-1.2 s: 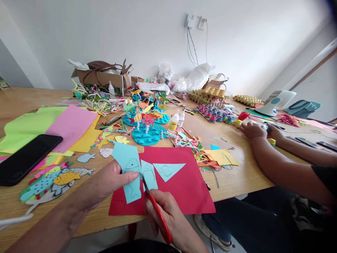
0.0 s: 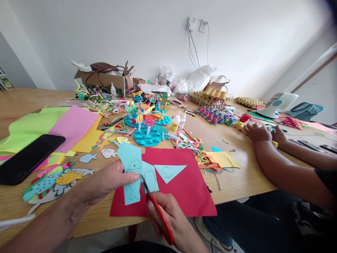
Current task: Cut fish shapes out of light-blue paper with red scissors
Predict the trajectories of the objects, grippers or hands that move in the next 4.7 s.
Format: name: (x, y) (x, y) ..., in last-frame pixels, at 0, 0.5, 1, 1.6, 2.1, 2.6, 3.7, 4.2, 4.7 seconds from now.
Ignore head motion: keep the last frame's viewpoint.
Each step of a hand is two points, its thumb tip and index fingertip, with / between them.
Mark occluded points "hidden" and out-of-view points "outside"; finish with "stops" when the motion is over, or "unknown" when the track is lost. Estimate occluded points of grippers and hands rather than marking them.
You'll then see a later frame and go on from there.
red-handled scissors: (157, 210) (157, 210) (158, 210) (158, 211) (159, 211) (159, 210) (164, 207) stops
light-blue paper with a large fish drawing: (131, 171) (132, 170) (133, 171) (132, 171) (134, 171) (135, 170) (143, 175) stops
left hand: (143, 174)/(141, 179) (143, 172)/(146, 176) (145, 174)/(151, 177) (144, 176)/(148, 182) (145, 174)/(149, 179) (148, 173)/(152, 177) (156, 173)/(153, 182) (157, 176)/(153, 185) (159, 176)/(155, 185)
right hand: (146, 199)/(156, 221) (145, 199)/(155, 219) (145, 201)/(156, 220) (145, 201)/(159, 220) (146, 201)/(157, 221) (148, 198)/(156, 219) (155, 193)/(153, 213) (154, 192)/(155, 213) (154, 193)/(158, 215)

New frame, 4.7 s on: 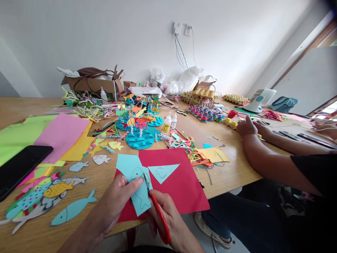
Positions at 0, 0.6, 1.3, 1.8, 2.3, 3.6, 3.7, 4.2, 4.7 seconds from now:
light-blue paper with a large fish drawing: (135, 180) (134, 180) (136, 185) (136, 185) (134, 186) (133, 192) (133, 192) stops
left hand: (150, 177)/(146, 187) (149, 178)/(146, 187) (148, 178)/(138, 194) (146, 178)/(140, 192) (146, 177)/(141, 190) (146, 181)/(142, 191) (146, 181)/(142, 192) (149, 183)/(143, 194) (148, 185)/(143, 192)

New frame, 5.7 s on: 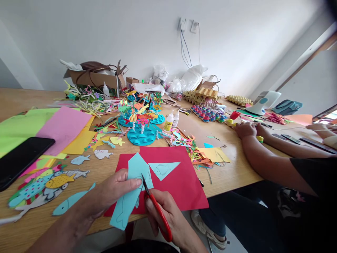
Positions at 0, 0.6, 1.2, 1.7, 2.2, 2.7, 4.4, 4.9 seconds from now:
light-blue paper with a large fish drawing: (131, 191) (125, 194) (121, 197) (123, 194) (122, 194) (122, 191) hidden (127, 172)
left hand: (146, 183)/(141, 191) (143, 187)/(136, 195) (138, 191)/(134, 192) (141, 189)/(139, 194) (140, 190)/(138, 192) (137, 181)/(132, 187) unknown
right hand: (145, 196)/(152, 216) (142, 203)/(156, 219) (143, 208)/(158, 221) (141, 204)/(154, 220) (142, 204)/(154, 220) (142, 202)/(154, 220) (139, 191)/(144, 209) (139, 192)/(143, 210)

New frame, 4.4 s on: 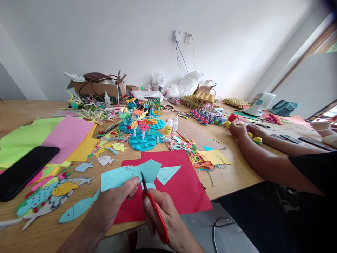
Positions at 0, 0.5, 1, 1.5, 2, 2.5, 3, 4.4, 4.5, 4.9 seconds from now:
red-handled scissors: (155, 208) (155, 209) (157, 211) (157, 212) stops
right hand: (143, 194)/(148, 213) (143, 196)/(147, 214) (146, 198)/(148, 215) (146, 198)/(150, 219) (143, 205)/(154, 224) (143, 205)/(154, 224) (143, 207)/(155, 226) (144, 208)/(157, 227) (144, 208)/(156, 227) (142, 208)/(155, 229)

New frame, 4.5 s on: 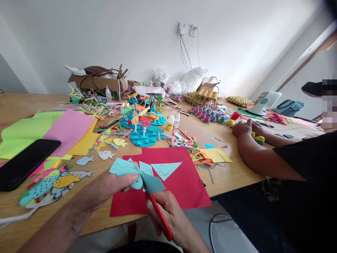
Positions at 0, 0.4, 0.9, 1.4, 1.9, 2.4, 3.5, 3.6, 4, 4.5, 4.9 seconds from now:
left hand: (137, 174)/(128, 185) (137, 175)/(127, 187) (138, 176)/(128, 186) (137, 178)/(128, 189) (139, 180)/(126, 192) (139, 180)/(127, 189) (135, 178)/(131, 189) (136, 178)/(134, 187) (139, 178)/(137, 184) (138, 175)/(138, 180) (140, 178)/(141, 183)

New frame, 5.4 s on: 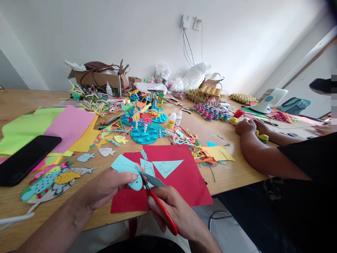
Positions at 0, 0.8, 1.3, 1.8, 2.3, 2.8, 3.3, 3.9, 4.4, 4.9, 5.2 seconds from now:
light-blue paper with a large fish drawing: (132, 171) (132, 171) (135, 172) (136, 172) (139, 174) (140, 175) (140, 174) (140, 177) (139, 177) stops
left hand: (143, 177)/(148, 177) (142, 175)/(144, 180) (142, 173)/(141, 178) (143, 172)/(142, 179) (143, 173)/(142, 184) (145, 172)/(145, 182) (146, 171)/(148, 182) (148, 173)/(147, 183) (147, 174)/(148, 182) (147, 174)/(142, 184) (147, 177)/(145, 183)
right hand: (145, 197)/(155, 214) (145, 196)/(160, 214) (145, 195)/(156, 214) (146, 191)/(159, 214) (151, 192)/(150, 209) (151, 190)/(150, 210) (151, 190)/(153, 211) (150, 191)/(154, 212) (151, 193)/(156, 214) (149, 194)/(156, 216) (148, 193)/(153, 215)

